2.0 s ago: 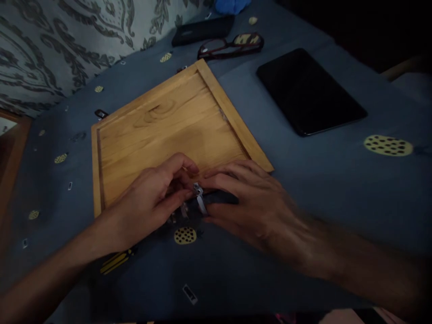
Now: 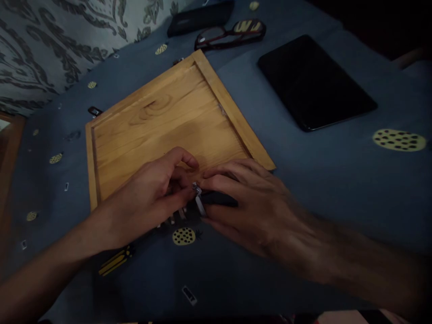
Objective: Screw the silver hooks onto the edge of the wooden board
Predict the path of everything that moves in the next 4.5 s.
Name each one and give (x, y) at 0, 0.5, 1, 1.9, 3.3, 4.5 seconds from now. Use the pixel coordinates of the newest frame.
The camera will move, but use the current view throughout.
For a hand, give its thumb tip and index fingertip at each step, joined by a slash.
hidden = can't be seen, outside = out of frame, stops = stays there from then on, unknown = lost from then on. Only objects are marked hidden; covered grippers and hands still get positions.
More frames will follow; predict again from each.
left hand: (199, 188)/(200, 171) (201, 189)/(201, 169) (200, 190)/(195, 170) (199, 188)/(194, 171) (208, 214)/(182, 179) (201, 213)/(180, 182)
right hand: (201, 210)/(204, 214) (203, 215)/(206, 218) (202, 214)/(205, 217) (201, 212)/(206, 217) (205, 210)/(207, 209) (233, 257)/(204, 200)

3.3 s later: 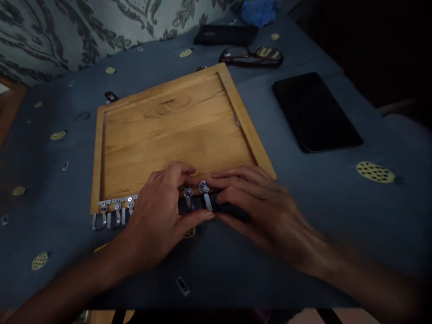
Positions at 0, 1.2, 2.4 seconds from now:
left hand: (216, 210)/(194, 175) (207, 209)/(193, 177) (194, 211)/(188, 176)
right hand: (214, 206)/(215, 205) (243, 246)/(231, 191) (205, 224)/(199, 166)

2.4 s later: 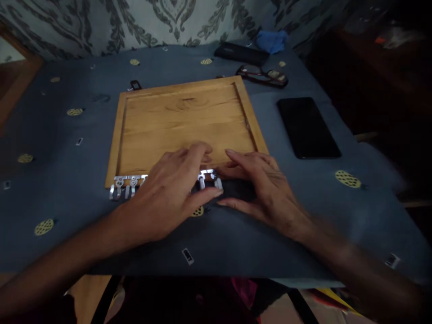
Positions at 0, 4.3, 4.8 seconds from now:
right hand: (218, 202)/(224, 150) (232, 187)/(228, 153) (230, 188)/(227, 153)

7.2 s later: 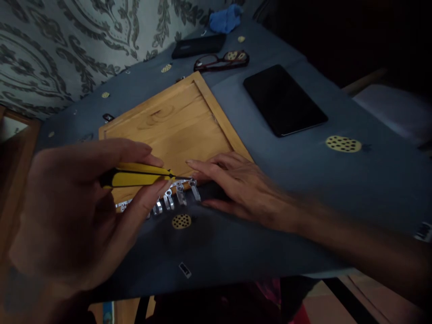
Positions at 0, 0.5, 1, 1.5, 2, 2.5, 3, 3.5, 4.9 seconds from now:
yellow and black screwdriver: (147, 176) (152, 175) (152, 171) (157, 169) (185, 177) (161, 138) (117, 175) (132, 173) (128, 173)
small silver screw: (193, 181) (193, 180) (193, 180) (193, 181) (192, 183) (193, 182) (193, 181) (193, 180) (185, 178)
left hand: (153, 189)/(152, 159) (168, 172)/(153, 161) (167, 171)/(149, 152) (169, 180)/(176, 159) unknown

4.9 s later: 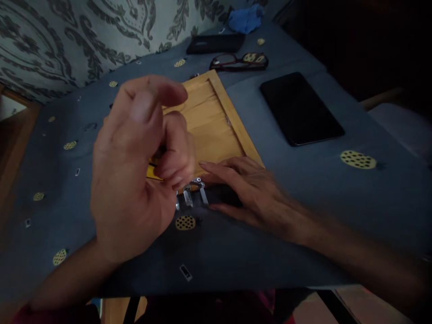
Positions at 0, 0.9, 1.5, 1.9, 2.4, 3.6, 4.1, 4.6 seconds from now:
yellow and black screwdriver: (154, 172) (174, 167) hidden hidden hidden (188, 174) (172, 153) (162, 171)
small silver screw: (199, 180) hidden hidden hidden hidden (234, 200) (231, 195) (234, 194)
right hand: (212, 200)/(197, 166) (202, 208)/(198, 168) (206, 203)/(198, 166) stops

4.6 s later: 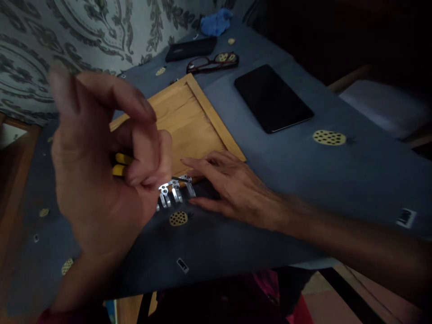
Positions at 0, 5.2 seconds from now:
yellow and black screwdriver: (124, 166) (143, 158)
small silver screw: (188, 178) (183, 186)

